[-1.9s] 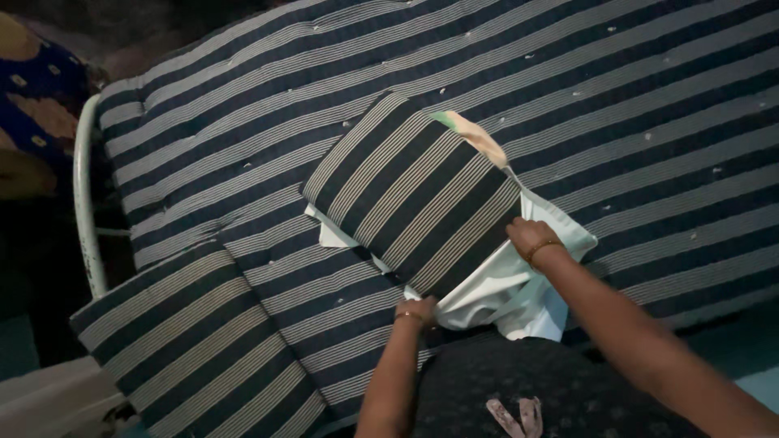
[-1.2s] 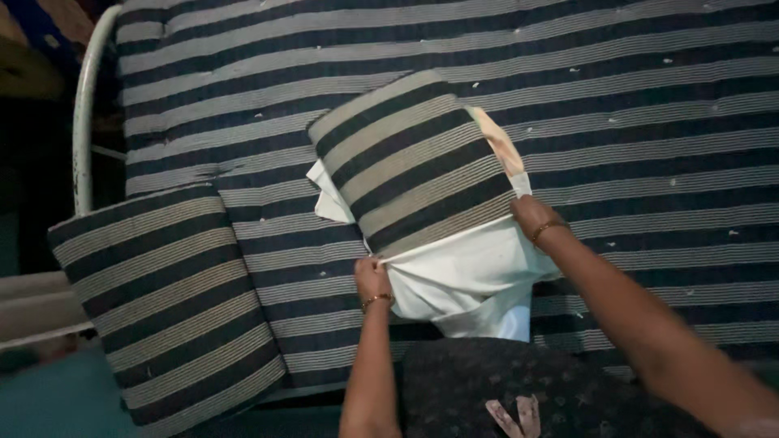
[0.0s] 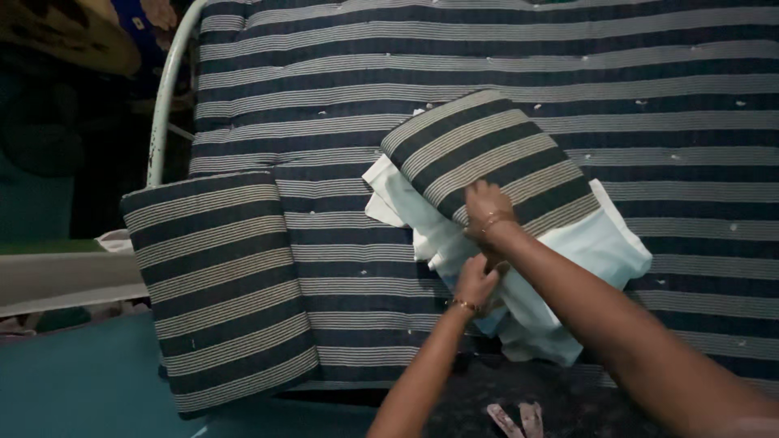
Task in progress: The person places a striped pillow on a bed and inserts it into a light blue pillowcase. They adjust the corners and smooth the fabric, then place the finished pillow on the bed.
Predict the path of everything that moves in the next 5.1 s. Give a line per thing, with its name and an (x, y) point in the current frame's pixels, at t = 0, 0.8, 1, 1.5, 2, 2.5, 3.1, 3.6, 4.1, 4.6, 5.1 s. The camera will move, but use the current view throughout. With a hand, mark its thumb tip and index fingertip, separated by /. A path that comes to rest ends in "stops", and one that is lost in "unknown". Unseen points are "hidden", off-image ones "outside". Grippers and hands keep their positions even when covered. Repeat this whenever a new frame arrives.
dark striped pillow: (502, 195) (481, 203) (481, 210) (481, 212) (482, 217) (477, 218) (462, 215) (460, 210) (464, 213) (472, 221) (473, 220)
white and light blue pillowcase: (566, 270) (541, 294) (527, 303) (538, 304) (538, 311) (546, 302) (536, 296) (529, 288) (531, 292) (544, 288) (538, 289)
left hand: (497, 267)/(494, 263) (448, 292)/(442, 290) (432, 281)/(428, 280) (498, 285)/(498, 279) (493, 280)/(494, 276) (508, 269)/(510, 254) (510, 244)/(525, 217) (512, 226)/(509, 222) (470, 282)/(463, 271) (451, 319)/(453, 299) (446, 315)/(444, 301)
right hand: (467, 230)/(472, 193) (497, 275)/(494, 268) (555, 256)/(550, 243) (584, 233)/(589, 226) (585, 241)/(588, 239) (579, 237)/(580, 238) (554, 231)/(554, 228) (525, 195)/(529, 194) (547, 228)/(538, 211) (499, 268)/(502, 268) (491, 251)/(489, 254)

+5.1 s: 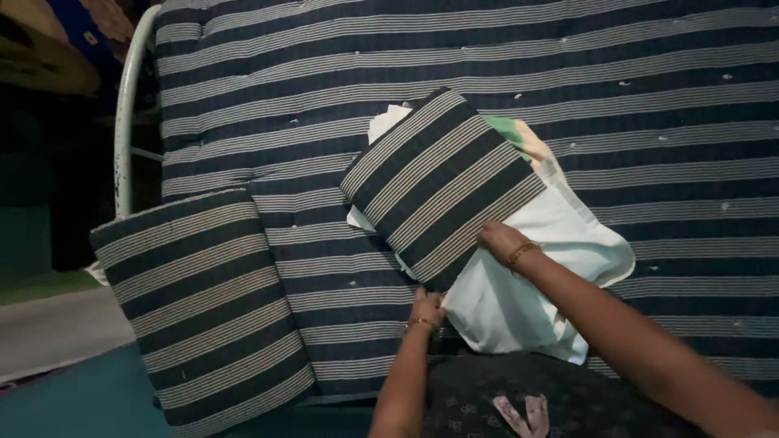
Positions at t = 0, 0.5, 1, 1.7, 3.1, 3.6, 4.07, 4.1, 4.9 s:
dark striped pillow: (465, 212) (470, 206) (466, 203) (465, 202) (359, 294) (364, 299) (363, 295) (364, 296) (365, 290)
white and light blue pillowcase: (536, 277) (537, 261) (536, 252) (516, 279) (424, 382) (426, 372) (429, 367) (429, 366) (423, 353)
left hand: (445, 309)/(442, 296) (440, 281)/(435, 283) (434, 270)/(430, 271) (440, 255)/(436, 249) (332, 317)/(304, 326) (363, 364)/(345, 346) (353, 351)/(346, 350) (351, 348)/(344, 348) (342, 372)/(329, 366)
right hand: (485, 243)/(484, 246) (463, 248)/(462, 232) (455, 283)/(443, 238) (532, 205)/(554, 169) (383, 402)/(345, 364) (433, 315)/(415, 296) (443, 311)/(428, 293) (444, 309)/(429, 292) (421, 261)/(420, 258)

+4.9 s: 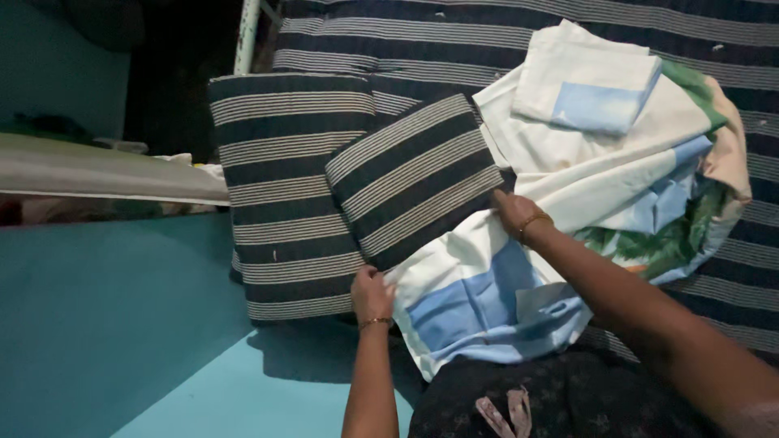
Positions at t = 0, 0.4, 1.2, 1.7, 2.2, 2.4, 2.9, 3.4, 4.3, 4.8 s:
dark striped pillow: (436, 217) (433, 218) (428, 216) (430, 209) (437, 197) (451, 180) (541, 122) (567, 133) (560, 127) (553, 131)
white and light blue pillowcase: (477, 294) (469, 292) (462, 288) (478, 279) (498, 260) (511, 254) (580, 223) (602, 207) (583, 209) (576, 213)
left hand: (392, 286)/(381, 277) (363, 264)/(362, 265) (365, 258)/(357, 260) (372, 255)/(367, 257) (387, 240)/(386, 241) (415, 217)/(413, 218) (543, 141)/(554, 124) (526, 177)/(533, 168) (489, 197)/(488, 175) (478, 187)/(478, 181)
right hand: (503, 206)/(502, 203) (513, 208)/(512, 207) (512, 213)/(519, 212) (470, 208)/(468, 198) (411, 280)/(408, 224) (416, 271)/(437, 206) (571, 155)/(624, 107) (624, 224)/(634, 221) (614, 160)/(602, 134) (604, 145)/(602, 148)

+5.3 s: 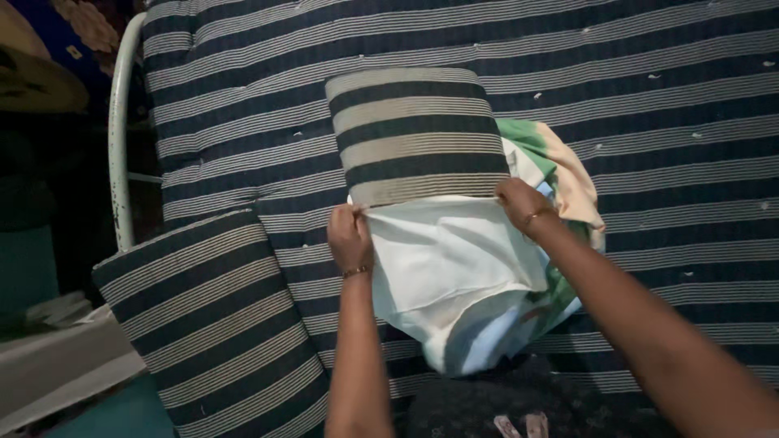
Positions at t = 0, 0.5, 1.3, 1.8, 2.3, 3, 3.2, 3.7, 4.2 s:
dark striped pillow: (432, 189) (455, 172) (457, 190) (460, 228) (425, 244) (409, 239) (408, 236) (406, 234) (414, 226)
white and light blue pillowcase: (456, 274) (475, 274) (471, 295) (491, 355) (448, 347) (433, 321) (427, 318) (429, 315) (438, 305)
left hand: (362, 213)/(362, 210) (437, 202)/(440, 194) (418, 210)/(409, 225) (445, 255)/(433, 277) (376, 254)/(379, 271) (330, 261)/(329, 269) (350, 273)/(347, 271) (360, 284)/(350, 262) (346, 273)/(340, 272)
right hand: (500, 198)/(500, 195) (432, 166)/(437, 148) (443, 204)/(460, 161) (486, 264)/(488, 240) (442, 262)/(445, 251) (482, 267)/(474, 248) (486, 259)/(483, 233) (482, 253)/(482, 235) (487, 218)/(484, 216)

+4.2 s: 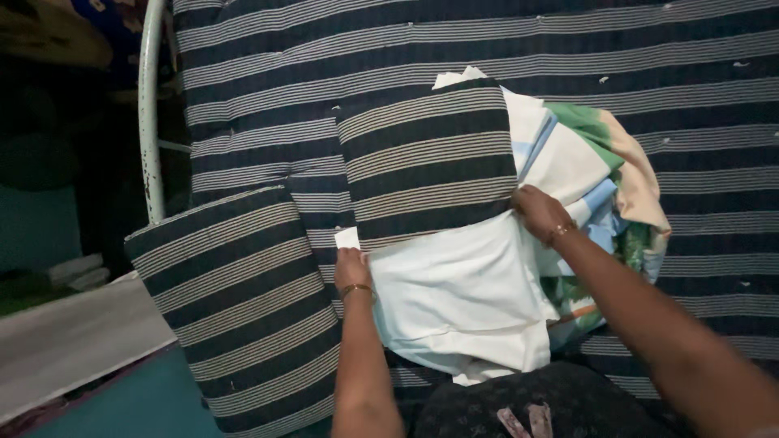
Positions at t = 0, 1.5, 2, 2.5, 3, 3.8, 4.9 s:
dark striped pillow: (438, 213) (464, 232) (465, 229) (440, 263) (350, 300) (325, 325) (310, 313)
white and light blue pillowcase: (460, 294) (497, 298) (496, 297) (494, 346) (414, 381) (370, 384) (348, 379)
left hand: (365, 257)/(358, 256) (401, 271)/(395, 271) (418, 270)/(387, 252) (497, 294)/(442, 250) (332, 341)/(306, 325) (310, 374)/(268, 348) (231, 353)/(225, 340)
right hand: (517, 208)/(514, 206) (541, 214)/(547, 203) (526, 235)/(550, 202) (501, 305)/(484, 259) (403, 407)/(359, 371) (404, 320)/(394, 300) (364, 287)/(366, 276)

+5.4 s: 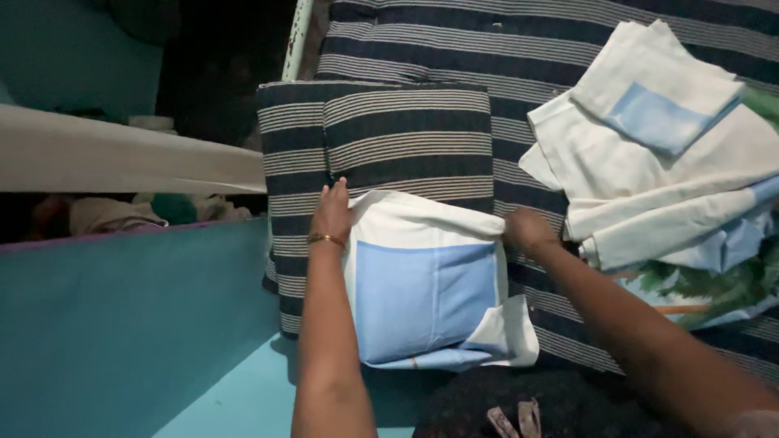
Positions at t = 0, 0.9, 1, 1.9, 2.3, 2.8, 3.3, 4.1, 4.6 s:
dark striped pillow: (416, 209) (427, 193) (429, 195) (474, 171) (532, 247) (556, 242) (561, 256) (541, 238) (542, 243)
white and light blue pillowcase: (428, 280) (446, 266) (448, 268) (520, 259) (634, 308) (668, 319) (651, 333) (611, 326) (609, 325)
left hand: (346, 202)/(344, 181) (353, 209)/(335, 210) (356, 214)/(336, 222) (404, 213)/(411, 226) (487, 240)/(483, 238) (583, 277)/(534, 214) (549, 262)/(533, 272) (510, 232)/(518, 223) (514, 238)/(516, 225)
right hand: (505, 231)/(509, 227) (498, 189)/(508, 185) (499, 191)/(499, 191) (547, 160)/(545, 181) (557, 252)/(563, 254) (572, 249)/(566, 228) (602, 274)/(575, 256) (532, 235)/(537, 230) (536, 226)/(542, 221)

